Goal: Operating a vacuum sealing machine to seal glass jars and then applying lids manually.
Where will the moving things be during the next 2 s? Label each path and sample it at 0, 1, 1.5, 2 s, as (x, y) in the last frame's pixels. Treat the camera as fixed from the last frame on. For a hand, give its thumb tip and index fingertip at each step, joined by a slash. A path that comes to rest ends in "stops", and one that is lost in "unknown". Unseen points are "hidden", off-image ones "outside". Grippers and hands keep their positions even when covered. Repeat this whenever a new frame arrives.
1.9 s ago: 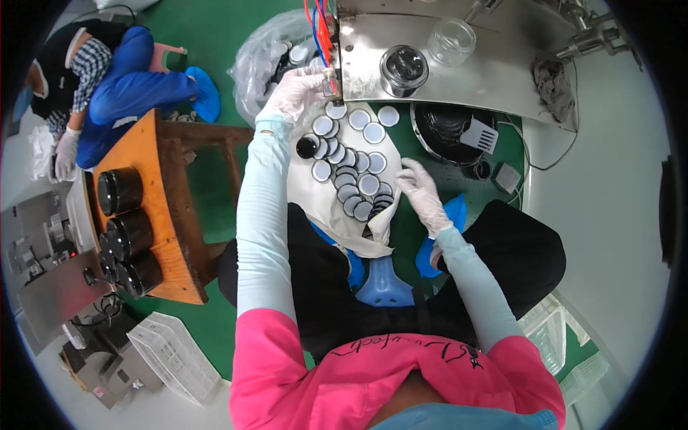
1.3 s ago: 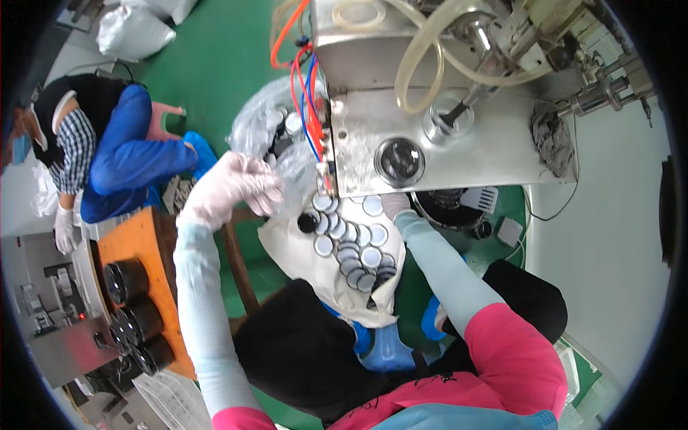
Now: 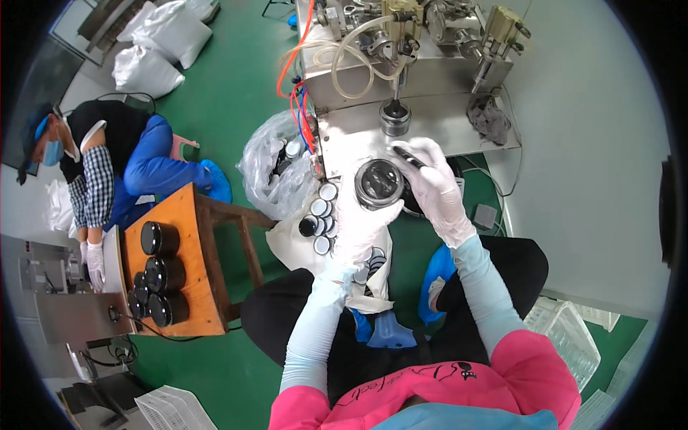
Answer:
glass jar: (378, 185) (380, 356) (243, 298) (128, 261)
black lid with white liner: (409, 158) (384, 358) (258, 267) (127, 256)
left hand: (401, 202)/(373, 160) (399, 352)/(406, 339) (279, 321)/(239, 256) (131, 254)/(131, 246)
right hand: (422, 176)/(408, 155) (386, 390)/(372, 394) (397, 389)/(343, 230) (576, 299)/(586, 240)

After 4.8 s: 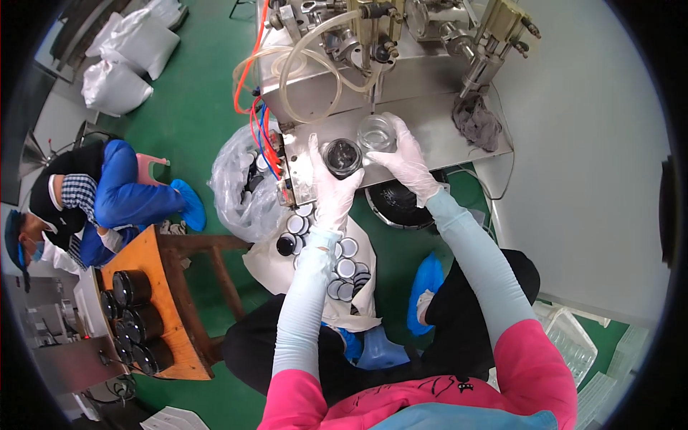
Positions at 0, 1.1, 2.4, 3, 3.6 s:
left hand: (366, 169)/(319, 134) (280, 186)/(285, 175) (279, 185)/(282, 181) (236, 235)/(235, 217) (284, 242)/(278, 215)
right hand: (372, 153)/(390, 114) (362, 149)/(382, 115) (387, 161)/(420, 122) (364, 250)/(362, 244) (367, 241)/(368, 238)

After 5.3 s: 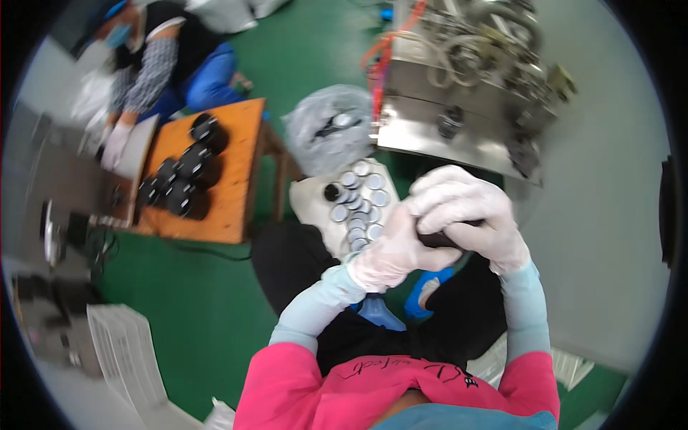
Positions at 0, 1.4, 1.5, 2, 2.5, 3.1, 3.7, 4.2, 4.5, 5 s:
glass jar: (441, 232) hidden hidden hidden hidden hidden hidden (165, 150) (165, 150) hidden
glass jar: (449, 121) (449, 121) (449, 121) (449, 121) (449, 121) (449, 121) (449, 121) (449, 121) (449, 121) (425, 128)
glass jar: hidden hidden hidden hidden hidden (516, 366) (508, 369) (539, 244) (482, 149) (452, 124)
black lid with white liner: (449, 220) hidden hidden hidden hidden hidden hidden (160, 148) (160, 148) hidden
white plastic crate of empty jars: (511, 360) (511, 360) (511, 360) (503, 401) (482, 400) (525, 378) stops
left hand: (455, 256)/(465, 200) (330, 79)/(332, 60) (372, 97)/(370, 79) (355, 120)/(363, 107) (358, 142)/(365, 133) (419, 190)/(423, 181) (414, 203)/(417, 192) (395, 165)/(395, 150) (446, 149)/(427, 101) (433, 148)/(410, 107)
right hand: (442, 231)/(425, 222) (517, 424)/(516, 424) (508, 427)/(510, 428) (524, 418)/(530, 419) (530, 420)/(529, 421) (504, 370)/(510, 371) (501, 371)/(503, 373) (543, 258)/(548, 252) (475, 162)/(484, 154) (440, 136)/(462, 116)

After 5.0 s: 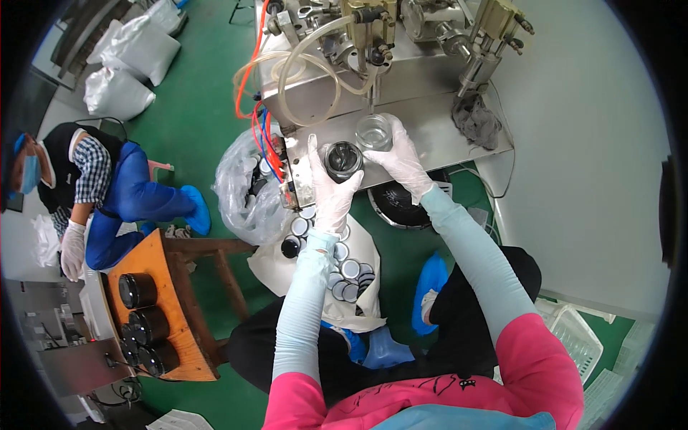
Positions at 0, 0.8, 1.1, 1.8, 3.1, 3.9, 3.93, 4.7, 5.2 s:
glass jar: (342, 160) (340, 162) (340, 162) (340, 162) (340, 162) (348, 202) (349, 209) outside (313, 402)
black lid with white liner: (344, 231) (344, 231) (344, 231) (344, 231) (377, 238) (389, 201) (389, 204) outside (322, 384)
left hand: (363, 175)/(316, 138) (281, 188)/(282, 181) (284, 188)/(285, 178) (286, 179)/(288, 170) (352, 192)/(314, 165) (376, 217)/(342, 175) (375, 222)/(342, 181) (432, 398)/(456, 382) (357, 403)/(317, 344)
right hand: (366, 154)/(384, 114) (360, 144)/(375, 114) (360, 143)/(374, 113) (409, 226)/(420, 184) (375, 254)/(381, 253) (391, 223)/(388, 172) (391, 226)/(385, 174) outside outside/(322, 390)

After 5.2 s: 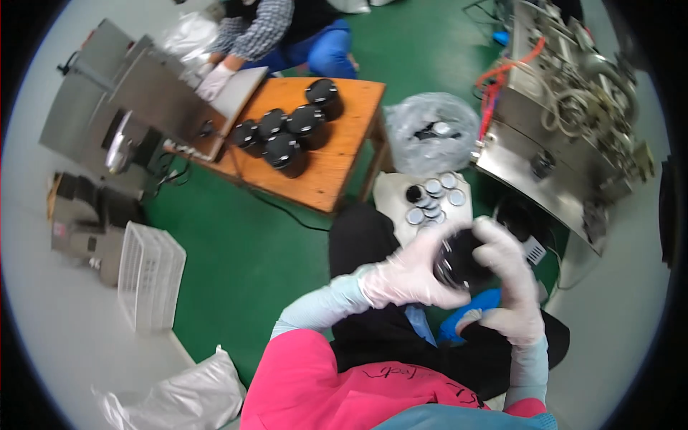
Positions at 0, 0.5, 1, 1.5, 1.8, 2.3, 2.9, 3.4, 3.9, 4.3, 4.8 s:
glass jar: (457, 263) hidden hidden hidden hidden (263, 107) stops
glass jar: (543, 164) (543, 164) (543, 164) (543, 164) (543, 164) (543, 164) (521, 152) stops
glass jar: hidden hidden hidden (490, 412) outside (586, 262) (548, 164) (539, 155) stops
black lid with white liner: (464, 258) hidden hidden hidden hidden (257, 102) stops
left hand: (464, 298)/(473, 231) (281, 91)/(286, 74) (406, 43)/(405, 21) (509, 226)/(530, 209) (500, 218)/(510, 195) (526, 180)/(515, 134) (522, 172)/(516, 142) (447, 133)/(439, 122) (455, 141)/(458, 139) stops
right hand: (470, 325)/(475, 254) (582, 350)/(593, 327) outside (471, 413)/(498, 409) outside (573, 274)/(592, 249) (533, 173)/(555, 159) (525, 162)/(545, 148) stops

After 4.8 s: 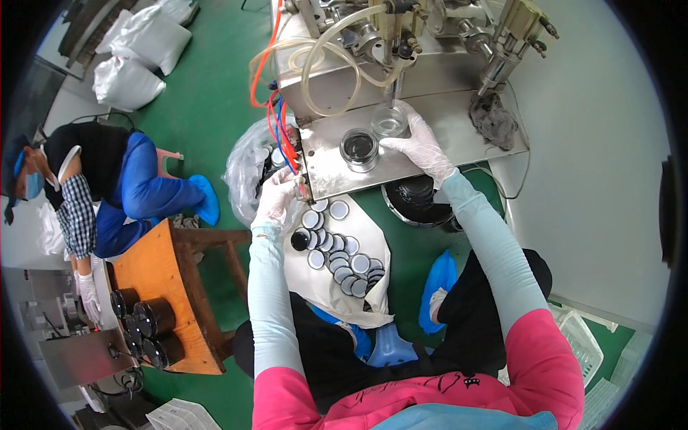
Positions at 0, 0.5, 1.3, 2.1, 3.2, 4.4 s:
glass jar: (359, 149) (359, 149) (359, 149) (356, 151) (383, 315) (204, 282)
black lid with white liner: (339, 210) (339, 210) (339, 210) hidden (384, 417) (186, 296)
left hand: (298, 180)/(297, 168) (218, 199)/(211, 182) (313, 209)/(296, 179) (383, 174)/(345, 132) (424, 284)/(371, 217) (253, 277)/(213, 226)
right hand: (384, 144)/(391, 104) (417, 148)/(436, 99) (369, 229)/(364, 216) (358, 214)/(360, 205) (397, 310)/(355, 257) (434, 311)/(392, 189)

